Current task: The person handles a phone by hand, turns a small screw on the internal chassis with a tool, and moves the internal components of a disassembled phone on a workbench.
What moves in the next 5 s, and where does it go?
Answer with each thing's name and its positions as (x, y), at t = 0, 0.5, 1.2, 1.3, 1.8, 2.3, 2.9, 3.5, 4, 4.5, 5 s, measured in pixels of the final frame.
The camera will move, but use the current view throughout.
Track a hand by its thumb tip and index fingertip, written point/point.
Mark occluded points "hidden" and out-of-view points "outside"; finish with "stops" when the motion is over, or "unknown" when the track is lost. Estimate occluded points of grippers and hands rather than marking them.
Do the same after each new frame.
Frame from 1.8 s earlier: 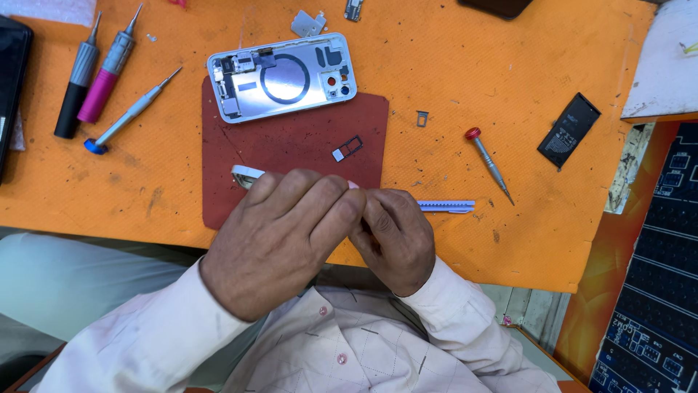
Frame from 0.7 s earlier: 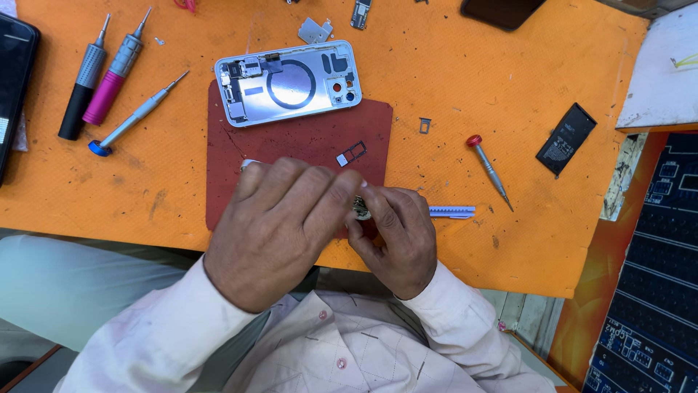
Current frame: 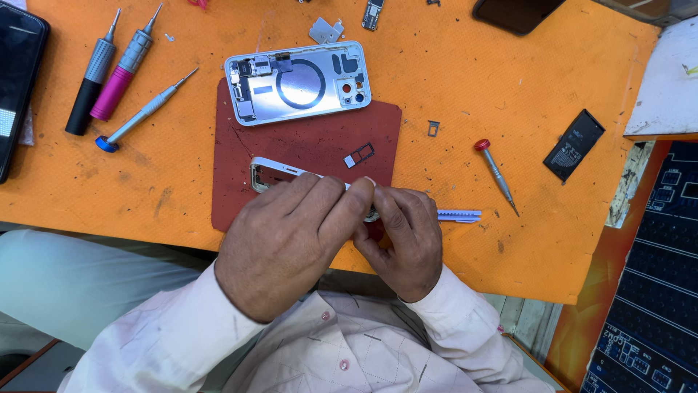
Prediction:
dark gray ribbed precision screwdriver: hidden (288, 201) (268, 193) (271, 193) (276, 193) (281, 194) (259, 195) (211, 189) (204, 163) (205, 170) (207, 169)
left hand: (345, 222)/(359, 180) (311, 213)/(276, 170) (295, 205)/(253, 162) (297, 206)/(255, 162) (303, 207)/(260, 161) (307, 206)/(265, 161) (287, 205)/(237, 163) (233, 195)/(248, 178) (264, 206)/(246, 153) (264, 206)/(245, 161) (265, 206)/(246, 162)
right hand: (357, 223)/(375, 186) (355, 221)/(373, 169) (357, 228)/(364, 159) (357, 229)/(362, 157) (346, 227)/(360, 190) (358, 216)/(364, 205) (460, 167)/(464, 156) (439, 193)/(446, 178) (358, 227)/(381, 173) (338, 222)/(341, 205) (341, 215)/(343, 200)

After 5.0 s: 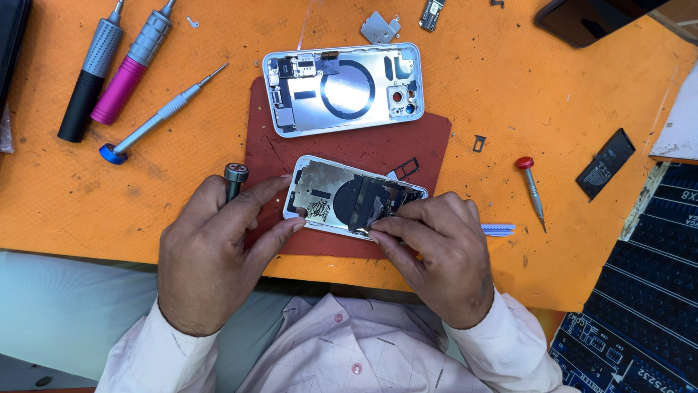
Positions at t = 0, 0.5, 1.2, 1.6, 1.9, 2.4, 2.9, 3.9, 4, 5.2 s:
dark gray ribbed precision screwdriver: (233, 187) (226, 251) (316, 261) (323, 265) (325, 264) (326, 260) (328, 258) (279, 253) stops
left hand: (296, 229)/(278, 180) (258, 249)/(245, 209) (340, 266)/(287, 236) (349, 263)/(308, 242) (346, 264)/(315, 242) (349, 263)/(317, 236) (352, 262)/(318, 233) (311, 257)/(239, 228) (309, 258)/(237, 228) (306, 251)/(231, 224)
right hand: (376, 239)/(380, 223) (394, 254)/(428, 187) (393, 250)/(442, 188) (393, 251)/(441, 192) (394, 252)/(441, 191) (391, 247)/(440, 180) (391, 250)/(438, 175) (375, 242)/(379, 227) (375, 241)/(378, 227) (535, 186)/(556, 171)

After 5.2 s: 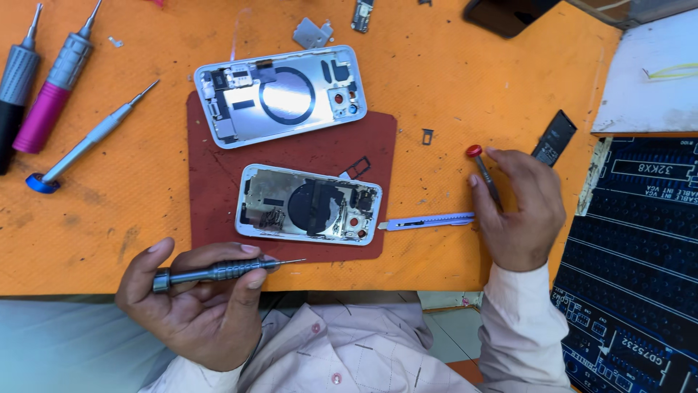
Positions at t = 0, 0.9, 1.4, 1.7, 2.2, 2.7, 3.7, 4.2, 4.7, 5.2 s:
white phone chassis with black charging coil: (309, 204) (309, 204) (309, 204) (309, 204) (304, 204) (298, 201) (288, 202) stops
dark gray ribbed precision screwdriver: (221, 272) (219, 267) (218, 268) (217, 264) (217, 268) (275, 301) (345, 258) (346, 254) (350, 267) (353, 243)
left hand: (257, 268)/(169, 252) (252, 258)/(164, 248) (253, 262)/(164, 250) (247, 261)/(164, 251) (240, 265)/(161, 256) (287, 292)/(245, 311) (355, 258)/(359, 250) (351, 258)/(356, 249) (362, 260)/(369, 249) (356, 258)/(351, 249)
right hand: (480, 173)/(496, 157) (450, 177)/(451, 166) (445, 190)/(456, 175) (371, 248)/(401, 195) (352, 256)/(380, 193) (354, 247)/(383, 189) (344, 255)/(378, 207) (346, 254)/(381, 214) (351, 259)/(382, 214) (344, 251)/(381, 215)

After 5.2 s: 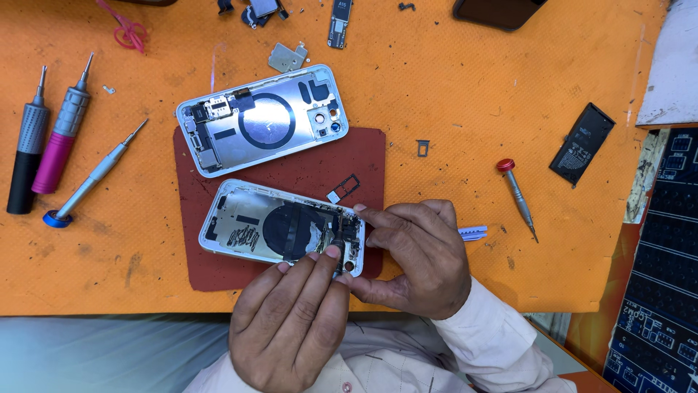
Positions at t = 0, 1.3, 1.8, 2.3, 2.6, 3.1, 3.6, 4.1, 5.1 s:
dark gray ribbed precision screwdriver: (337, 273) (343, 268) hidden hidden hidden hidden (337, 276) (331, 261) (326, 261)
left hand: (341, 288)/(335, 279) (339, 297)/(345, 273) (327, 293)/(339, 270) (341, 292)/(348, 271) (342, 297)/(348, 274) (342, 290)/(348, 271) (347, 292)/(339, 291) (342, 275)/(331, 272) (338, 273)/(330, 268)

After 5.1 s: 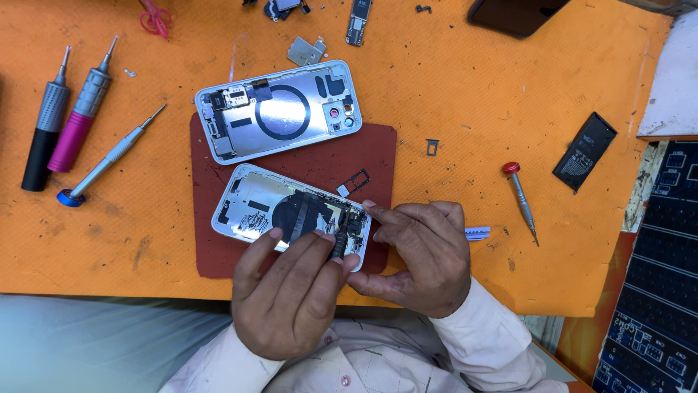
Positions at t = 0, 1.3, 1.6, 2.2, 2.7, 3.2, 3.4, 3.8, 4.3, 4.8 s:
dark gray ribbed precision screwdriver: (338, 249) (336, 251) (336, 253) (301, 242) (301, 239) (301, 236) (302, 236) (301, 236) (305, 236) (334, 264)
left hand: (349, 262)/(343, 255) (344, 264)/(335, 265) (344, 261)/(329, 273) (316, 240)/(280, 233) (318, 237)/(285, 226) (320, 237)/(287, 226) (319, 237)/(286, 226) (320, 238)/(287, 227) (322, 240)/(289, 233) (338, 278)/(325, 280)
right hand: (343, 266)/(384, 238) (342, 269)/(382, 238) (340, 268)/(381, 235) (360, 236)/(367, 213) (359, 227)/(359, 211) (358, 225)/(357, 209) (358, 226)/(357, 210) (357, 225)/(356, 211) (367, 225)/(369, 213) (338, 269)/(369, 203)

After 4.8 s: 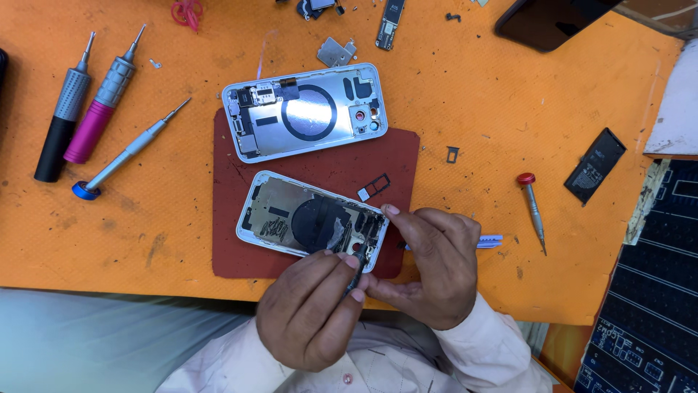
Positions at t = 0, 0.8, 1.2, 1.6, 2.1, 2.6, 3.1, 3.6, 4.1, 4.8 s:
dark gray ribbed precision screwdriver: (358, 270) (364, 245) (361, 254) (358, 256) (363, 262) (365, 268) (357, 257) (355, 258) (355, 258) (362, 264)
left hand: (361, 284)/(350, 286) (371, 266)/(367, 270) (371, 269)/(363, 267) (372, 270)/(360, 268) (365, 280)/(362, 272) (368, 291)/(367, 283) (357, 284)/(352, 276) (353, 280)/(350, 273) (355, 280)/(352, 272) (363, 284)/(362, 273)

